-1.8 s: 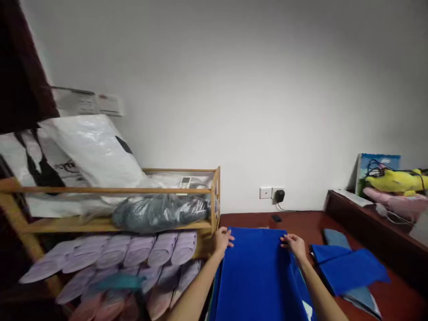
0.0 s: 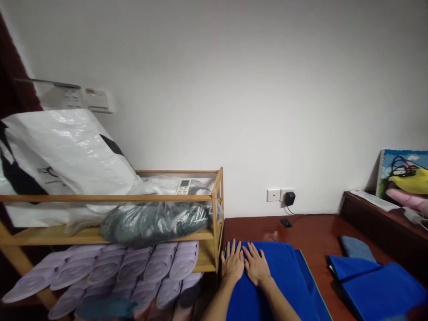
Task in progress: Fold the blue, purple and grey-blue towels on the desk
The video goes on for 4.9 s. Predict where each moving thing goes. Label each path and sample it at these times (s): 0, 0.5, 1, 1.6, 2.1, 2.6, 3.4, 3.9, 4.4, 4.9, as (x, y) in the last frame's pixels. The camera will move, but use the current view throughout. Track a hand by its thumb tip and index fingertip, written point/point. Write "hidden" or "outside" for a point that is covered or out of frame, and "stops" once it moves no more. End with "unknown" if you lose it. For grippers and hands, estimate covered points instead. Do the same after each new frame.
blue towel: (273, 284) (269, 284) (268, 291) (267, 291) (263, 255) (261, 252) (263, 258) stops
blue towel: (384, 290) (384, 290) (384, 290) (384, 290) (384, 290) (384, 290) (389, 287) (379, 312) outside outside
stack of folded towels: (310, 285) (314, 290) (318, 295) (319, 297) (302, 259) (301, 255) (302, 260) stops
left hand: (241, 252)/(240, 242) (239, 249)/(236, 240) outside/(263, 307) outside/(263, 313) (256, 292)/(256, 266) (255, 288)/(256, 264) (251, 297)/(254, 273) outside outside outside
right hand: (245, 258)/(244, 246) (288, 258)/(293, 248) outside/(282, 298) outside/(281, 301) (272, 283)/(273, 261) (273, 279)/(274, 258) (364, 307)/(359, 286) outside/(361, 313) unknown

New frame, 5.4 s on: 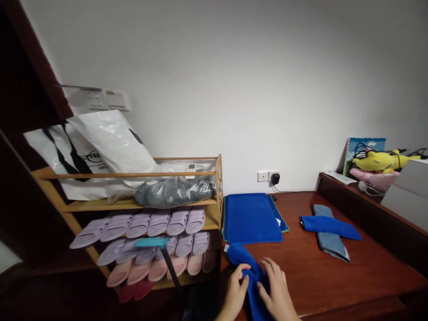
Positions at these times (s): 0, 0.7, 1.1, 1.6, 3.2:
blue towel: (253, 279) (272, 285) (278, 285) (283, 284) (284, 293)
left hand: (251, 273)/(252, 268) (258, 301)/(271, 288) (244, 312)/(254, 307) (232, 314)/(241, 303) (216, 264)/(217, 263)
right hand: (260, 287)/(259, 263) (299, 268)/(297, 275) (318, 273)/(317, 274) (340, 276)/(338, 278) (357, 265)/(357, 262)

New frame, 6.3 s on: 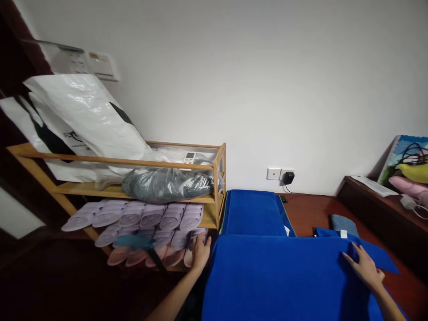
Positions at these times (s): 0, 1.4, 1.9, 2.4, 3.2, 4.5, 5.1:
blue towel: (284, 279) (307, 293) (310, 289) outside outside outside outside

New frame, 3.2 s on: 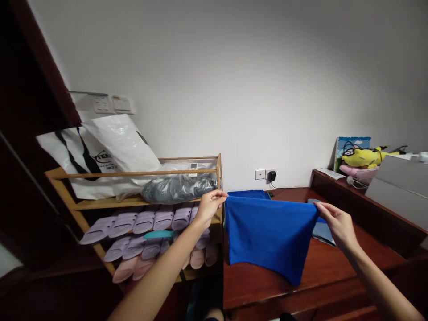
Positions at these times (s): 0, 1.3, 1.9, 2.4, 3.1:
blue towel: (269, 234) (275, 229) (275, 272) (265, 258) (264, 255)
left hand: (229, 199)/(227, 196) (239, 205)/(236, 212) (228, 227)/(220, 235) (236, 213)/(231, 219) (235, 210)/(233, 208)
right hand: (318, 206)/(314, 204) (330, 204)/(327, 203) (320, 216)/(319, 220) (289, 211)/(290, 216) (280, 211)/(279, 213)

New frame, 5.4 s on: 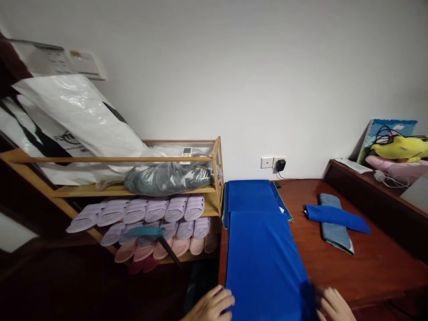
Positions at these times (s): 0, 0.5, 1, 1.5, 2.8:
blue towel: (252, 197) (252, 197) (251, 195) (253, 204) (256, 230)
blue towel: (265, 266) (262, 258) (257, 248) (259, 262) (262, 270)
stack of folded towels: (282, 203) (282, 203) (281, 203) (286, 211) (290, 224)
left hand: outside/(232, 317) (244, 261)/(248, 241) (244, 225)/(242, 211) (246, 238)/(244, 221) (229, 262)/(227, 254)
right hand: (317, 310)/(311, 297) (282, 245)/(284, 231) (268, 223)/(271, 211) (273, 236)/(276, 221) (298, 266)/(302, 261)

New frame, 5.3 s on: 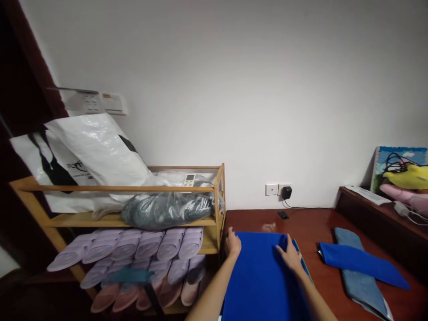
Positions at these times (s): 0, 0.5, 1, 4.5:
left hand: (240, 235)/(238, 227) (245, 245)/(242, 233) (243, 251)/(239, 238) outside/(249, 299)
right hand: (278, 244)/(285, 234) (272, 244)/(277, 235) (279, 266)/(275, 250) unknown

